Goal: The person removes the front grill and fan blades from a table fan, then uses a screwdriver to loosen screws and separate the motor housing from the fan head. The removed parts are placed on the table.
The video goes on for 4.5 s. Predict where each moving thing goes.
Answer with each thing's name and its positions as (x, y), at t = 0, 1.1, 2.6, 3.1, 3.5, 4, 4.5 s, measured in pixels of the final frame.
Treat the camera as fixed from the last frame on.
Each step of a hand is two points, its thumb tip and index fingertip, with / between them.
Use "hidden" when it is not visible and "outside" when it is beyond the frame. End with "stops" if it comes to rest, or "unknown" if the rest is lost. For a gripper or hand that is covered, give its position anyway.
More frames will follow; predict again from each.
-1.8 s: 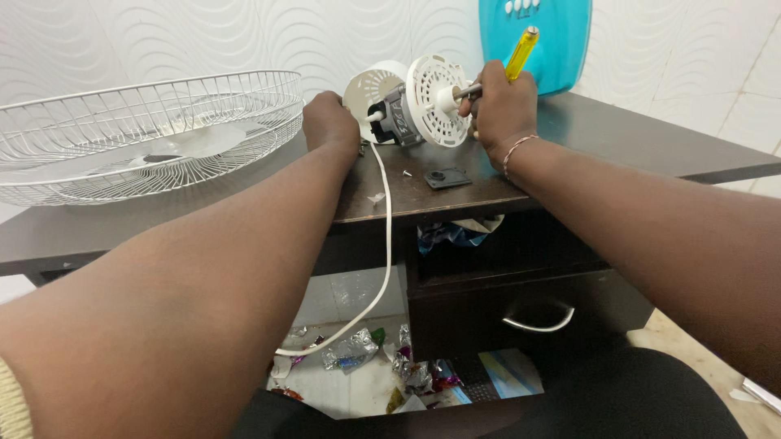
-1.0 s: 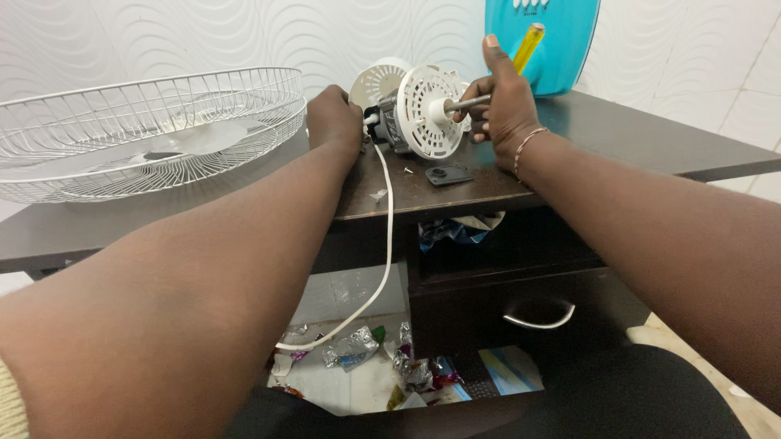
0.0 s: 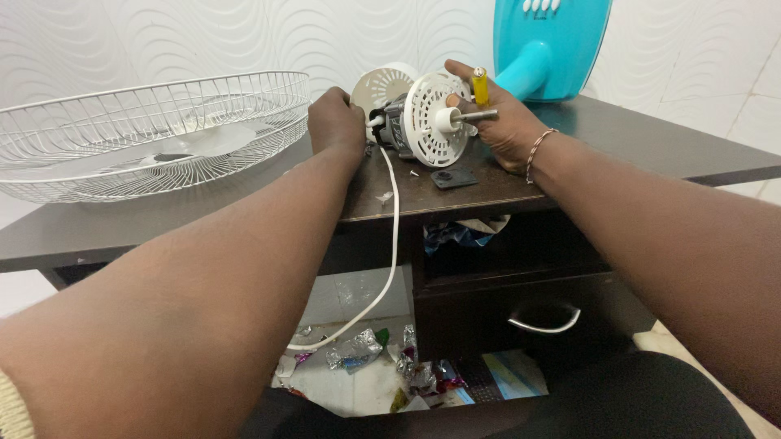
yellow screwdriver: (481, 90) (519, 66) (518, 68) (506, 77) (497, 83) (507, 42) (509, 18)
table fan motor head on teal stand: (427, 121) (438, 119) (443, 124) (445, 115) (446, 117) (428, 97) (406, 97)
left hand: (352, 106)/(349, 105) (343, 108)/(329, 105) (361, 99)/(357, 103) (460, 160)/(442, 60) (448, 168)/(442, 56) (437, 129)/(411, 51) (398, 82)/(374, 50)
right hand: (446, 100)/(448, 70) (471, 87)/(467, 71) (474, 89)/(471, 76) (472, 76)/(469, 68) (463, 73)/(463, 72) (468, 41)/(456, 43) (460, 6)/(442, 35)

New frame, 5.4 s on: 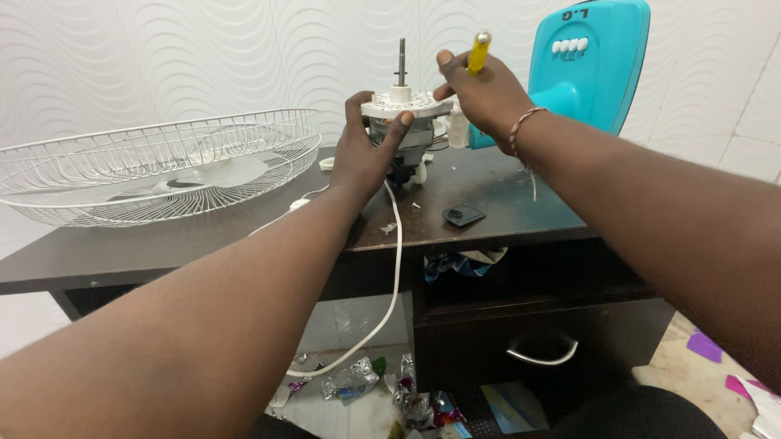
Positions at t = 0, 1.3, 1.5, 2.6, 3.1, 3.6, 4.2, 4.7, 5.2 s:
yellow screwdriver: (478, 55) (448, 37) (440, 34) (430, 43) (426, 38) (431, 43) stops
left hand: (410, 117)/(370, 94) (424, 143)/(370, 90) (423, 144)/(361, 91) (418, 135)/(369, 96) stops
right hand: (438, 57)/(440, 75) (437, 53)/(472, 3) (428, 48)/(455, 3) (420, 24)/(434, 19) (423, 29)/outside (420, 27)/(447, 7) (416, 34)/(424, 16) (422, 28)/(444, 23) (430, 24)/(420, 37)

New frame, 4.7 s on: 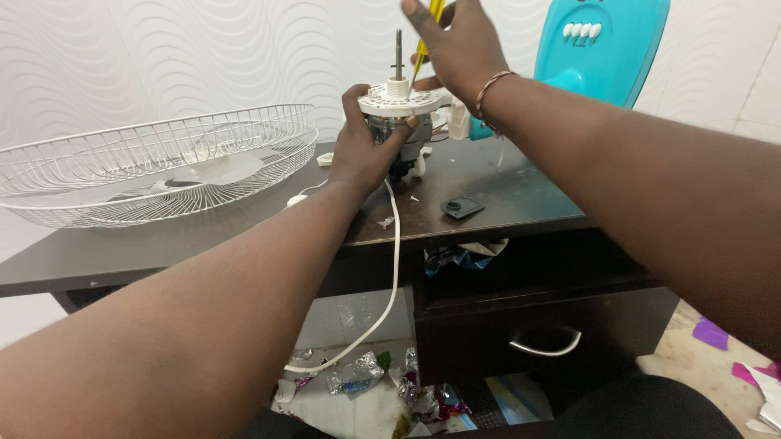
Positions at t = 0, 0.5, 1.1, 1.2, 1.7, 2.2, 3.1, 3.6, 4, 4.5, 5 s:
yellow screwdriver: (426, 34) (423, 37) (417, 35) (415, 36) (413, 30) (403, 35) (425, 28) stops
right hand: (415, 16)/(437, 10) (423, 12)/(414, 26) (408, 17)/(429, 7) (408, 20)/(416, 1) (408, 22)/(406, 19) (397, 21)/(399, 19) (425, 23)/outside (430, 29)/outside (420, 23)/outside (411, 23)/outside (413, 26)/outside

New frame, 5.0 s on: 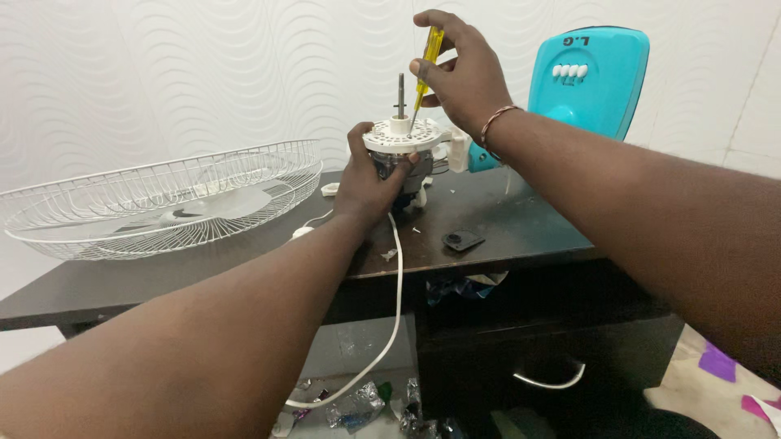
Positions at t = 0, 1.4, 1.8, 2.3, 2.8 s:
yellow screwdriver: (427, 67) (416, 66) (417, 71) (419, 82) (420, 81)
left hand: (414, 158)/(369, 124) (415, 159)/(370, 125) (418, 157)/(372, 127) (402, 143)/(385, 119) (417, 158)/(383, 124)
right hand: (417, 68)/(420, 21) (401, 69)/(407, 24) (405, 74)/(406, 27) (407, 86)/(407, 39) (410, 87)/(409, 38)

